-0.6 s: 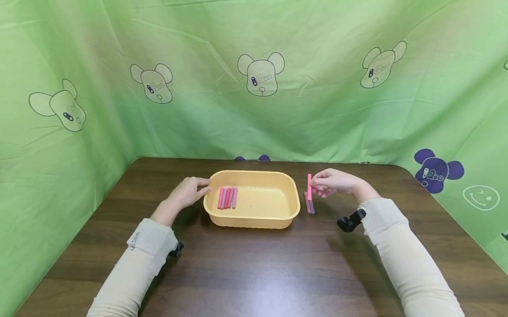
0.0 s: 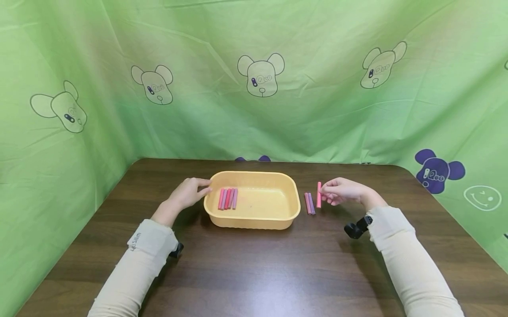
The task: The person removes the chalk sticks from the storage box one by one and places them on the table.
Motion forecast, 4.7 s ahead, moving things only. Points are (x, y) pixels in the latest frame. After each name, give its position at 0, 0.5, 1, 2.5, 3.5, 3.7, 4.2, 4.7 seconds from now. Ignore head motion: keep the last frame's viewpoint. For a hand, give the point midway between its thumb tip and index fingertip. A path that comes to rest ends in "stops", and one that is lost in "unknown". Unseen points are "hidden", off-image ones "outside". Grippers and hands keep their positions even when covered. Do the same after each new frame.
right hand: (334, 195) (334, 199) (332, 202) (320, 191) (282, 182) (276, 184) (266, 186) (259, 189)

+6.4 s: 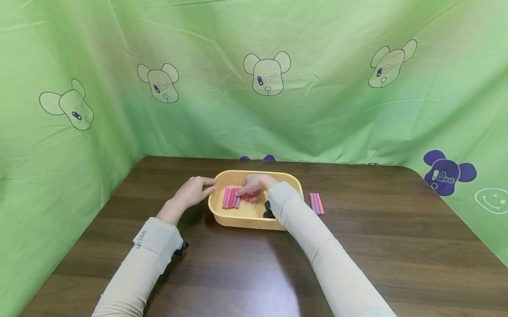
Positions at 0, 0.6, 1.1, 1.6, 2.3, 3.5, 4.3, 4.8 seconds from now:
lilac chalk stick: (238, 198) (240, 199) (241, 199) (243, 195) (254, 189) (276, 184) (303, 186) (319, 191)
right hand: (254, 196) (255, 197) (256, 198) (257, 192) (267, 188) (292, 184) (319, 187) (336, 192)

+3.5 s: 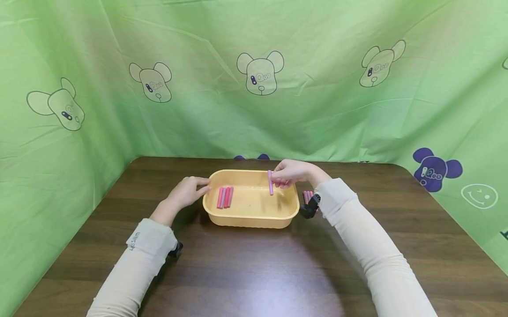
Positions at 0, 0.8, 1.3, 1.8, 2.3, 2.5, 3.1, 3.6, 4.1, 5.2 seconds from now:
lilac chalk stick: (271, 183) (296, 184) (312, 190) (321, 197) (320, 201) stops
right hand: (286, 182) (312, 185) (329, 190) (337, 198) (336, 201) (336, 201) (333, 201) (326, 190) (299, 181) (267, 182)

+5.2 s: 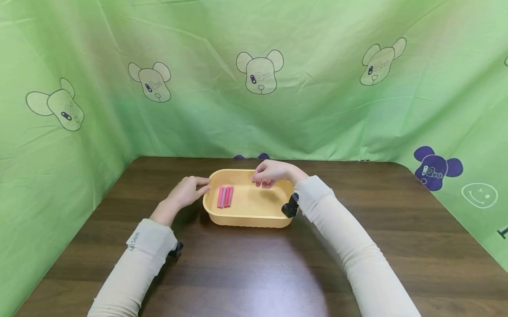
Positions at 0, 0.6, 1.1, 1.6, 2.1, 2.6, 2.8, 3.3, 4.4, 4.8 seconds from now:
dusty pink chalk stick: (230, 196) (230, 196) (230, 196) (230, 196) (229, 197) (231, 197) (232, 197) (236, 194) (251, 186) (259, 186)
right hand: (267, 181) (257, 185) (251, 191) (246, 193) (244, 194) (245, 195) (246, 195) (248, 194) (264, 185) (272, 184)

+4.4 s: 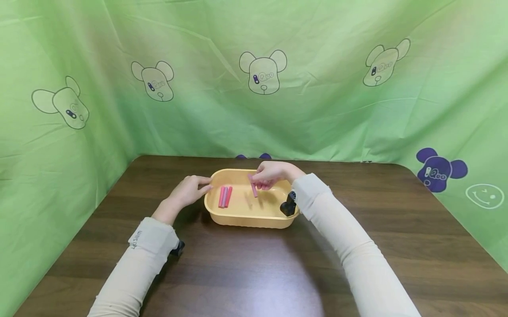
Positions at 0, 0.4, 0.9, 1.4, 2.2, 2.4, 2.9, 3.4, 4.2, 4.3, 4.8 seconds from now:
dusty pink chalk stick: (253, 186) (261, 186) (272, 184) (287, 186) (304, 189) (308, 189) (322, 192) (328, 198) (322, 200) stops
right hand: (266, 185) (274, 184) (286, 183) (301, 185) (319, 189) (324, 190) (337, 192) (342, 198) (339, 200) (339, 197) (325, 184)

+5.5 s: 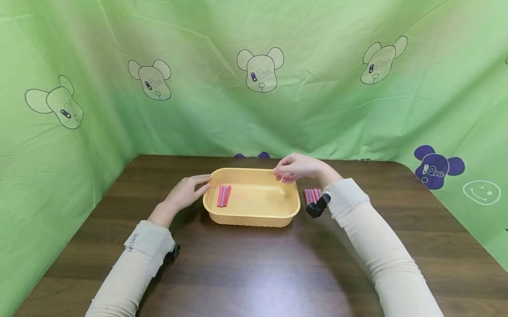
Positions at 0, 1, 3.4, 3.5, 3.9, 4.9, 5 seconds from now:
red-pink chalk stick: (227, 195) (227, 195) (229, 196) (230, 196) (231, 192) (245, 182) (247, 181)
right hand: (288, 175) (257, 182) (242, 193) (242, 193) (244, 190) (259, 179) (261, 179)

